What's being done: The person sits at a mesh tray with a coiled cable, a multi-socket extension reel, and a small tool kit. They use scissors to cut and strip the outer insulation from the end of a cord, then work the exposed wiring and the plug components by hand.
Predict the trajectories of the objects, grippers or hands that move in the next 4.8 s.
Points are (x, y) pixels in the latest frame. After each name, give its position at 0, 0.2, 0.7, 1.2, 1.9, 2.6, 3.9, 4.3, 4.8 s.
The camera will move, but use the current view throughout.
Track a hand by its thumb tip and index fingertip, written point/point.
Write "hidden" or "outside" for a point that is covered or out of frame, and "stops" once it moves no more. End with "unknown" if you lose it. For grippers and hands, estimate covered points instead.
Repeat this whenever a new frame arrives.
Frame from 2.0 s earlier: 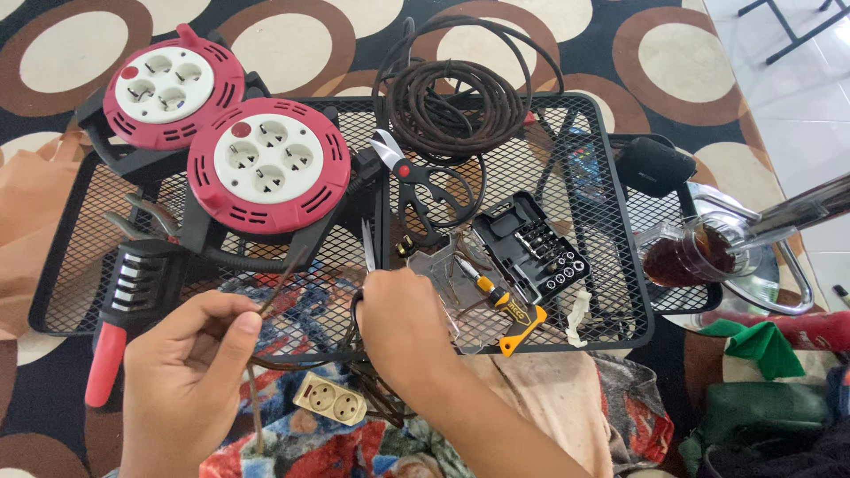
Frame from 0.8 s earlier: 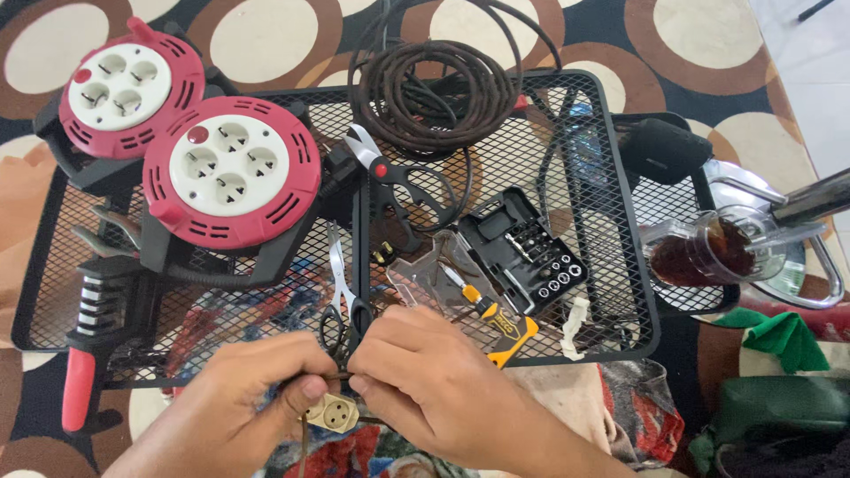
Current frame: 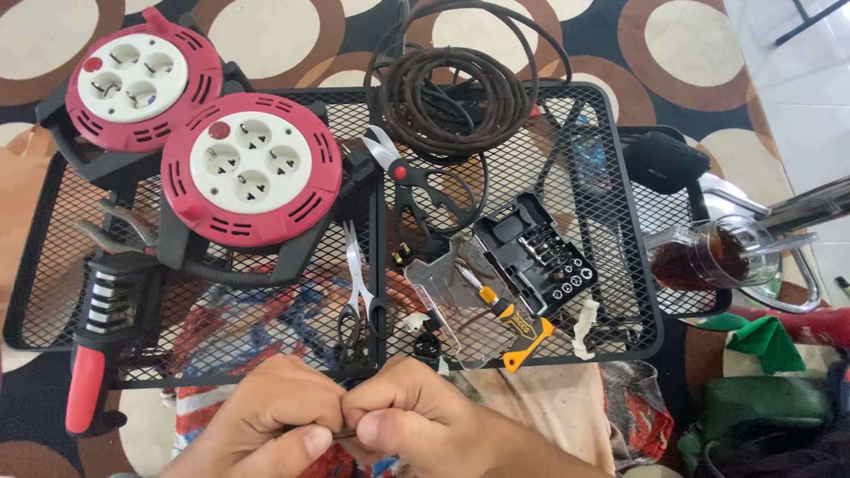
small scissors with black handles: (359, 292) (359, 292) (359, 292) (359, 292) (359, 292) (372, 309) (350, 408) stops
thin brown electrical cord: (343, 434) (355, 445) (341, 394) (331, 460) (234, 340) (239, 341) (311, 363) (315, 364) (322, 364)
left hand: (320, 444)/(308, 445) (333, 452)/(308, 451) (328, 400)/(338, 386) (324, 461)/(305, 466) (225, 352)/(243, 349) (232, 357)/(246, 342) (297, 372)/(308, 376) (302, 377)/(301, 374) (308, 371)/(299, 370)
right hand: (366, 434)/(406, 448) (390, 444)/(415, 461) (373, 408)/(373, 384) (347, 464)/(357, 454) (362, 324)/(376, 306) (382, 349)/(388, 311) outside/(361, 408) (378, 473)/(365, 417) outside/(369, 415)

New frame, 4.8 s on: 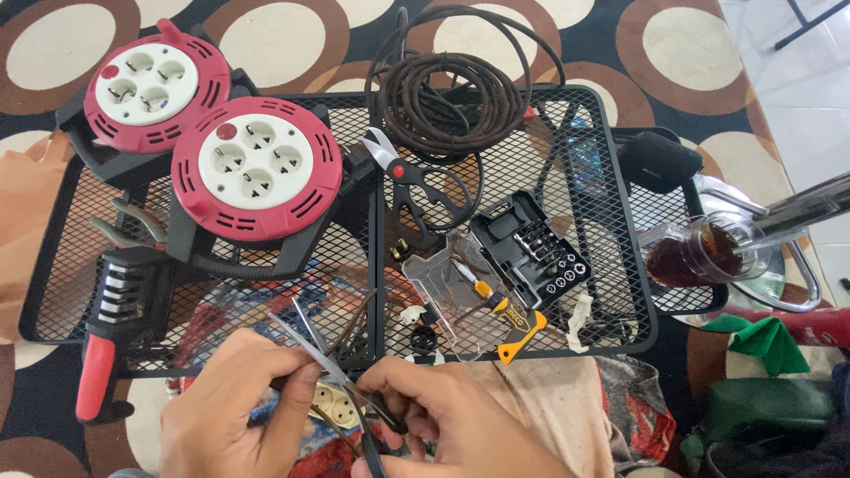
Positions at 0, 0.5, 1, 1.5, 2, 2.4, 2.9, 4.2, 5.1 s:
left hand: (309, 364)/(300, 362) (306, 366)/(297, 364) (302, 370)/(296, 373) (301, 376)/(298, 369) (309, 374)/(298, 365) (303, 380)/(303, 363) (310, 371)/(312, 361) (307, 393)/(318, 382) (302, 404)/(313, 393)
right hand: (367, 471)/(369, 408) (370, 469)/(351, 424) (370, 471)/(351, 438) outside/(364, 417) outside/(354, 408) (352, 473)/(348, 404) (363, 468)/(354, 402) (374, 468)/(362, 392) outside/(365, 402)

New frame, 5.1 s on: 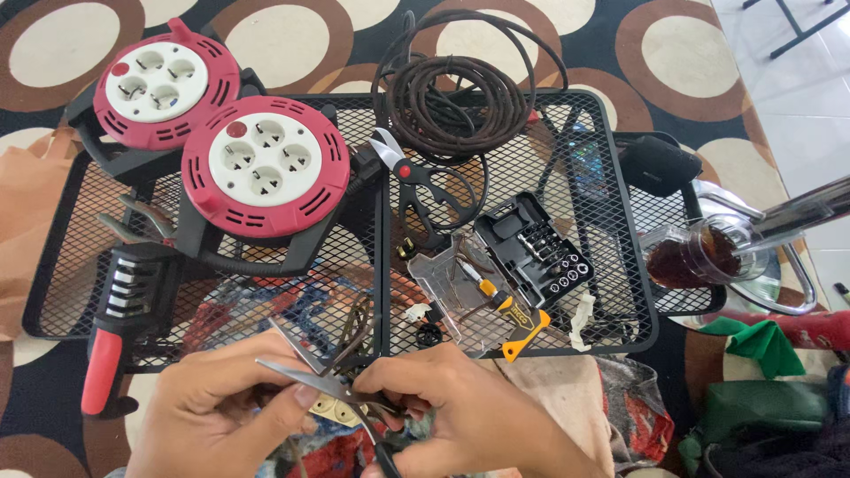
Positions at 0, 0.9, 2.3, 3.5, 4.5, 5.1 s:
thin brown electrical cord: (327, 370) (332, 377) (330, 390) (329, 374) stops
left hand: (306, 402)/(317, 391) (310, 403)/(318, 385) (312, 409)/(311, 417) (311, 395)/(309, 382) (317, 391)/(320, 383) (312, 398)/(318, 384)
right hand: (384, 476)/(370, 399) (391, 477)/(365, 401) outside/(361, 429) outside/(356, 413) (392, 471)/(374, 400) (391, 464)/(370, 403)

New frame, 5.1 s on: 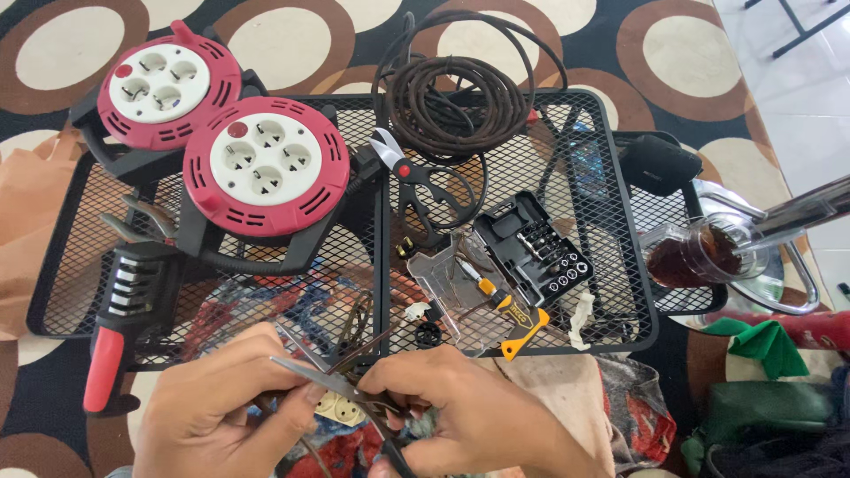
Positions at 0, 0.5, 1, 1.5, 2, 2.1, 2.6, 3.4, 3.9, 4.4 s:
left hand: (309, 394)/(315, 380) (318, 378)/(318, 367) (326, 380)/(323, 373) (322, 382)/(318, 377) (315, 391)/(311, 386) (314, 390)/(310, 385) (312, 388)/(309, 391) (317, 393)/(309, 386) stops
right hand: (387, 460)/(367, 400) (379, 465)/(373, 400) (384, 471)/(374, 399) (381, 473)/(372, 405) outside/(364, 410) outside/(366, 402) (387, 472)/(373, 411) outside/(363, 408) outside/(356, 393) outside/(376, 423)

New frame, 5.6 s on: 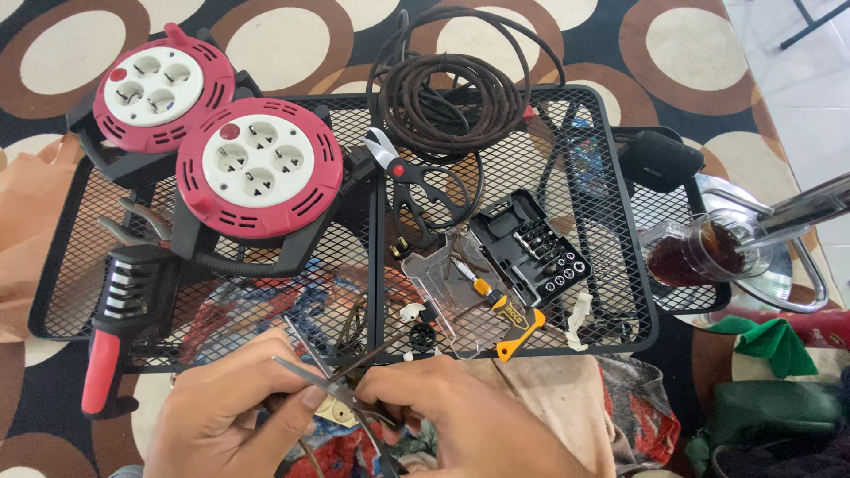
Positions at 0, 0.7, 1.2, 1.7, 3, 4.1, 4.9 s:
small scissors with black handles: (347, 401) (350, 393) (364, 341) (361, 340) (341, 283) stops
thin brown electrical cord: (335, 378) (334, 360) (337, 300) (288, 338) (348, 376) (350, 429) (336, 427)
left hand: (316, 393)/(316, 387) (313, 383)/(315, 387) (321, 307)/(327, 313) (281, 291)/(293, 303) (344, 376)/(344, 378) (327, 422)/(318, 453) (332, 415)/(320, 413)
right hand: outside/(372, 417) (377, 471)/(368, 408) (362, 406)/(372, 363) (356, 398)/(367, 348) (366, 376)/(368, 358) (378, 424)/(403, 419) (358, 444)/(362, 418)

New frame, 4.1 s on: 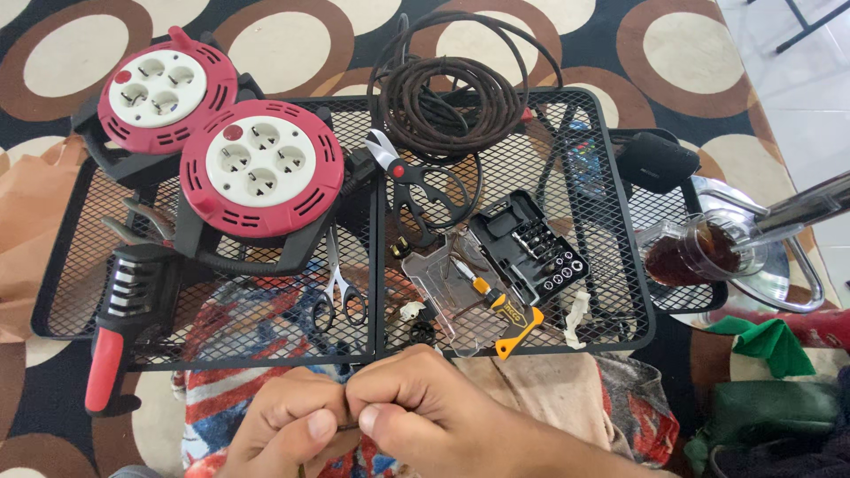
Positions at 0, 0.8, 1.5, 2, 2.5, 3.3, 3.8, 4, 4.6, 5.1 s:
thin brown electrical cord: (347, 428) (333, 425) (338, 431) (336, 430) (341, 445) (348, 439) (352, 441) (351, 447) (335, 370) (329, 345)
left hand: (324, 421)/(316, 452) (330, 414)/(318, 412) (326, 434)/(319, 427) (318, 437)/(317, 429) (321, 450)/(319, 447) (328, 447)/(325, 445) (332, 446)/(330, 445) (331, 451)/(324, 452) (315, 380)/(325, 375) (316, 355)/(315, 344)
right hand: (373, 423)/(399, 417) (353, 442)/(357, 416) (390, 470)/(373, 435) (390, 460)/(371, 434) (359, 450)/(372, 439) (397, 445)/(386, 429) (390, 455)/(392, 438) (379, 477)/(391, 472) (361, 390)/(354, 362) (342, 353)/(357, 353)

